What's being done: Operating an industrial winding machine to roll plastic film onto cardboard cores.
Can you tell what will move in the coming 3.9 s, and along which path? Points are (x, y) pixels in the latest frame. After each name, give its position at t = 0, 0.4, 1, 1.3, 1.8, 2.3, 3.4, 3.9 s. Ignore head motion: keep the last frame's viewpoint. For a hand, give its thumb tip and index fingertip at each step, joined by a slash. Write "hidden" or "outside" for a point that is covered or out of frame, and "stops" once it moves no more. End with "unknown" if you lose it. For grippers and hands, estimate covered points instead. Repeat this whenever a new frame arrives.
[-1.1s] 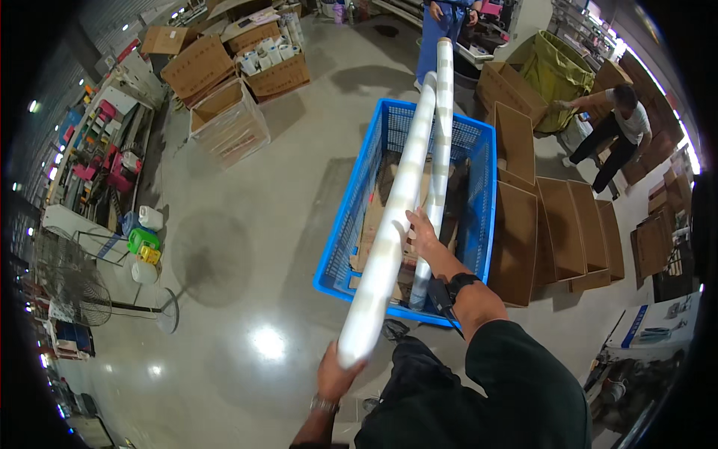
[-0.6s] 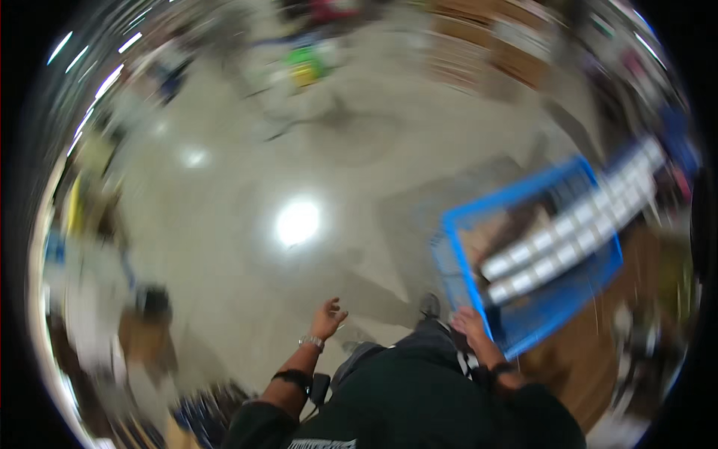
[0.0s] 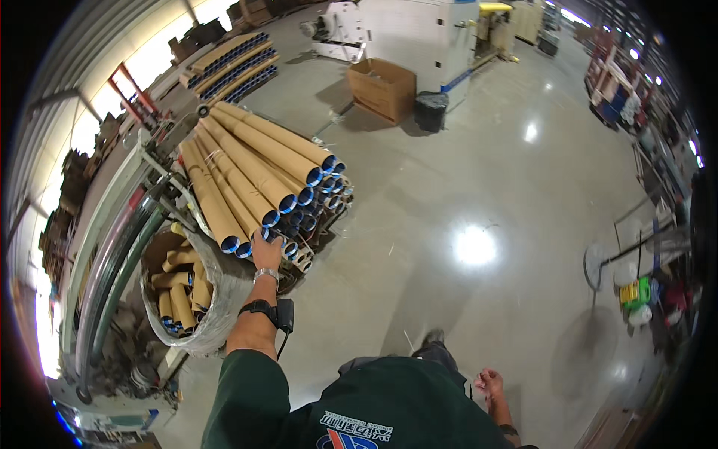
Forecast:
long cardboard core: (206, 193) (206, 193) (207, 198) (217, 223) (222, 266) (282, 136) (181, 278) (181, 278)
left hand: (281, 238)/(261, 228) (271, 214)/(250, 203) (243, 249)/(224, 254) (271, 331)/(249, 334) outside (201, 168)/(204, 168) (194, 312)/(186, 318) (198, 313)/(186, 316)
right hand: (483, 374)/(483, 372) (498, 314)/(499, 314) (402, 204)/(397, 200) (258, 228)/(259, 238) (213, 220)/(210, 234) (359, 65)/(350, 71) (147, 293)/(143, 294) (183, 268)/(183, 264)

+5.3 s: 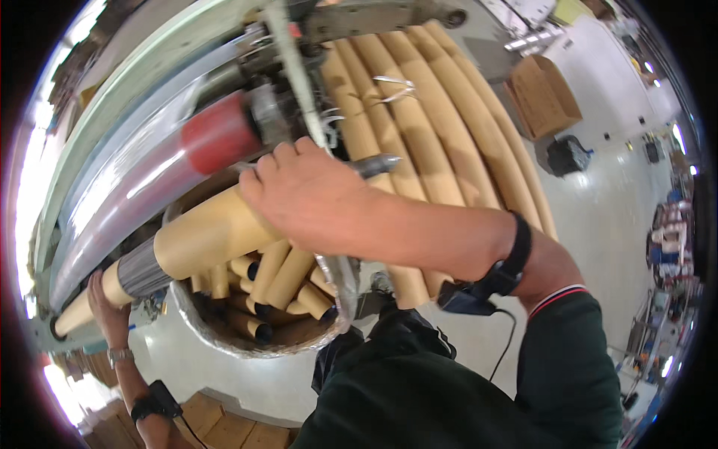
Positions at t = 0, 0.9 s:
long cardboard core: (90, 304) (95, 276)
short cardboard core: (224, 226) (115, 309)
left hand: (124, 301)/(99, 270) (158, 386)/(143, 380)
right hand: (306, 217)/(276, 181) (120, 299)/(97, 268)

